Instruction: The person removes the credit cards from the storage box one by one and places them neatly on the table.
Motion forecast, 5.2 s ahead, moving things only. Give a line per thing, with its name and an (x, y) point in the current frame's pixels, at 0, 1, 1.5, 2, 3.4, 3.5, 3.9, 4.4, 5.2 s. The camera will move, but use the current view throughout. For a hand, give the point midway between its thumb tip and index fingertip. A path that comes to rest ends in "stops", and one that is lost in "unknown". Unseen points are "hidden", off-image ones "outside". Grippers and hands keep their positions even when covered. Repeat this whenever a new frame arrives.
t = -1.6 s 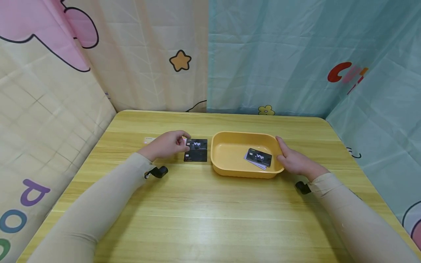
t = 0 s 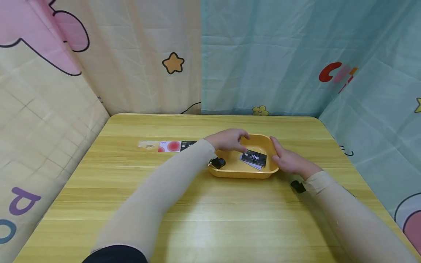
black VIP card: (254, 158) (255, 158) (255, 158) (256, 157) (257, 154) (257, 154) (257, 153) stops
left hand: (247, 146) (246, 156) (246, 156) (246, 155) (249, 150) (249, 149) (250, 149) stops

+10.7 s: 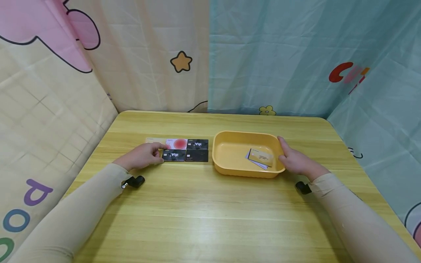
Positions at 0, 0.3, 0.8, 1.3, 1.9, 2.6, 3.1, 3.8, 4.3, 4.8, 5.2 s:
left hand: (164, 156) (164, 155) (164, 156) (164, 156) (164, 155) (163, 152) (168, 146) (184, 142) (201, 140) (216, 139) (225, 139)

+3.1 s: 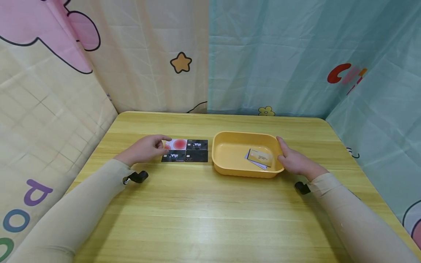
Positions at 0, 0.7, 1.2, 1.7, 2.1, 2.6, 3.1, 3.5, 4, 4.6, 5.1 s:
left hand: (167, 146) (184, 142) (201, 141) (215, 140) (225, 139) (236, 140) (251, 142) (256, 147) (252, 155) stops

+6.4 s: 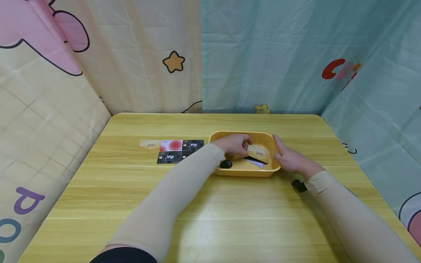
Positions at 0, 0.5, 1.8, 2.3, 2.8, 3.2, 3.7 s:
gold card: (259, 153) (259, 152) (259, 150) (259, 150) (259, 149) (259, 148) (258, 141)
left hand: (249, 150) (250, 150) (252, 147) (252, 147) (252, 145) (252, 144) (250, 138)

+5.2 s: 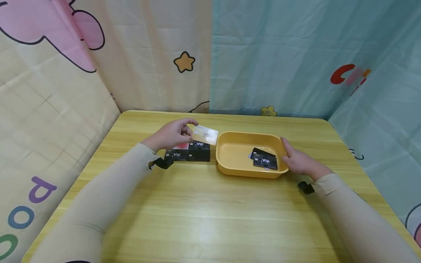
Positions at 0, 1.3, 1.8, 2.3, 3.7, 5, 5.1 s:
gold card: (205, 135) (151, 151) (152, 152) stops
left hand: (193, 131) (138, 151) (140, 153) (141, 153) (144, 156) stops

